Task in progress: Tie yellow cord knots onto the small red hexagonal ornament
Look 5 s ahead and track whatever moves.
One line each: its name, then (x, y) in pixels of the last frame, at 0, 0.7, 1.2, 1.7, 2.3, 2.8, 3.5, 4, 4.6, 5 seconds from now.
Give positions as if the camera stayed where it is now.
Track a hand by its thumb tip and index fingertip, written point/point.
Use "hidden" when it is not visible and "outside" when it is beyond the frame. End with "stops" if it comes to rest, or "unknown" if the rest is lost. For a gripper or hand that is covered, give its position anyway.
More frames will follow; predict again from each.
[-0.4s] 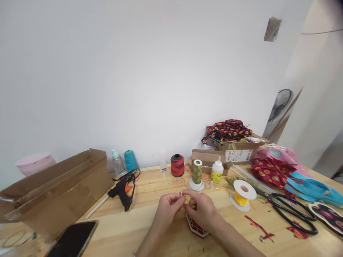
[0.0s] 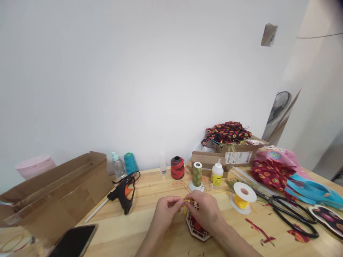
left hand: (185, 200)/(188, 201) (183, 199)/(184, 197) (183, 199)/(184, 196) (183, 199)/(181, 188) (185, 198)/(184, 195) (188, 202)/(189, 201) (188, 203)/(189, 205) (189, 206)/(189, 209) (188, 202)/(192, 201) (186, 198)/(191, 203)
right hand: (189, 201)/(185, 201) (188, 201)/(185, 201) (188, 201)/(184, 201) (186, 199)/(182, 202) (189, 192)/(188, 196) (194, 186)/(193, 189) (206, 183)/(205, 180) (190, 200)/(188, 208) (190, 198)/(188, 202) (190, 197)/(188, 201)

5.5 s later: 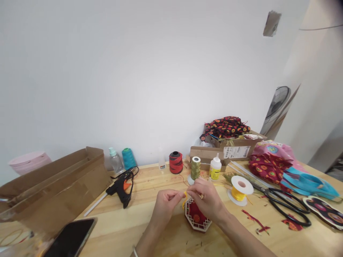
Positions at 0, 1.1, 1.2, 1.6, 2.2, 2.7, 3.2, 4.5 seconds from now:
left hand: (184, 192)/(187, 200) (184, 194)/(185, 195) (184, 193)/(185, 195) (184, 194)/(184, 196) (183, 192)/(182, 197) (182, 192)/(182, 195) (184, 194)/(185, 196) (185, 194)/(185, 196)
right hand: (190, 189)/(188, 196) (189, 190)/(187, 196) (189, 189)/(187, 195) (187, 190)/(186, 194) (187, 186)/(187, 193) (182, 197)/(181, 196) (186, 201)/(184, 196) (188, 198)/(180, 185)

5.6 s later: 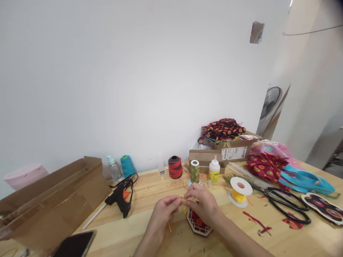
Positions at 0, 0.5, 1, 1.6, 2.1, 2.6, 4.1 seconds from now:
left hand: (182, 198)/(184, 199) (184, 200)/(185, 198) (182, 198)/(182, 196) (184, 198)/(182, 192) (186, 200)/(182, 191) (186, 200)/(186, 199) (184, 196)/(187, 199)
right hand: (185, 201)/(185, 200) (185, 200)/(185, 199) (185, 201)/(183, 201) (185, 195)/(182, 202) (187, 195)/(188, 199) (193, 184)/(193, 187) (186, 199)/(185, 199)

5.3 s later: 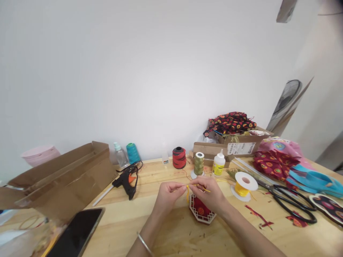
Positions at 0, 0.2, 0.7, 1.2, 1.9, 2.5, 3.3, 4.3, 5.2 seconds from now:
yellow cord: (188, 188) (188, 189) (188, 191) (188, 192) (189, 193) (189, 195) (181, 186) (190, 197) (190, 199)
left hand: (187, 187)/(188, 187) (187, 187)/(189, 186) (188, 189)/(189, 190) (189, 191)/(192, 190) (188, 189)/(191, 192) (189, 191)/(191, 194) (180, 182)/(182, 182) (191, 199)/(193, 198) (190, 196)/(192, 202)
right hand: (192, 185)/(189, 188) (192, 186)/(188, 190) (191, 184)/(191, 190) (191, 185)/(190, 189) (192, 184)/(192, 189) (192, 183)/(191, 187) (184, 202)/(181, 179) (191, 179)/(192, 190) (192, 181)/(187, 183)

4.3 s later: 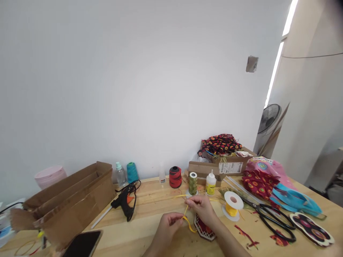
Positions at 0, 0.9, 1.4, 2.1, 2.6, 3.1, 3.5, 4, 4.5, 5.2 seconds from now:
yellow cord: (185, 217) (185, 219) (178, 215) (180, 215) (179, 215) (181, 216) (181, 215) (181, 212) stops
left hand: (186, 220)/(188, 218) (185, 217)/(187, 223) (180, 211)/(179, 222) (177, 209)/(177, 223) (178, 210)/(174, 221) (179, 211)/(181, 220) (179, 214)/(179, 214) (181, 212)/(178, 201) (181, 211)/(177, 197) (180, 210)/(173, 193)
right hand: (186, 199)/(187, 210) (187, 201)/(183, 203) (180, 215)/(173, 215) (180, 216)/(175, 218) (181, 219)/(178, 222) (180, 215)/(181, 216) (181, 214)/(181, 216) (183, 210)/(183, 213) (183, 209)/(184, 213) (183, 211)/(181, 213)

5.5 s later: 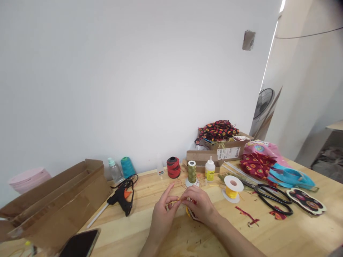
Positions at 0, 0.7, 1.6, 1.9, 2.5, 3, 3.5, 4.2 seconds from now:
yellow cord: (180, 201) (185, 201) (185, 201) (184, 203) (181, 202) (184, 212) (183, 204) (182, 202)
red ornament with wooden lattice frame: (195, 215) (195, 215) (195, 215) (195, 215) (195, 215) (187, 215) (187, 213) (188, 210)
left hand: (180, 199)/(173, 183) (182, 201)/(177, 188) (185, 204)/(185, 201) (185, 204)/(185, 204) (181, 203)/(182, 201) (184, 202)/(186, 207) (181, 200)/(181, 214) (182, 200)/(187, 198)
right hand: (183, 200)/(181, 202) (187, 194)/(189, 196) (197, 186)/(198, 184) (197, 191)/(200, 189) (183, 205)/(177, 196) (182, 197)/(180, 209) (186, 193)/(182, 202) (185, 192)/(186, 203)

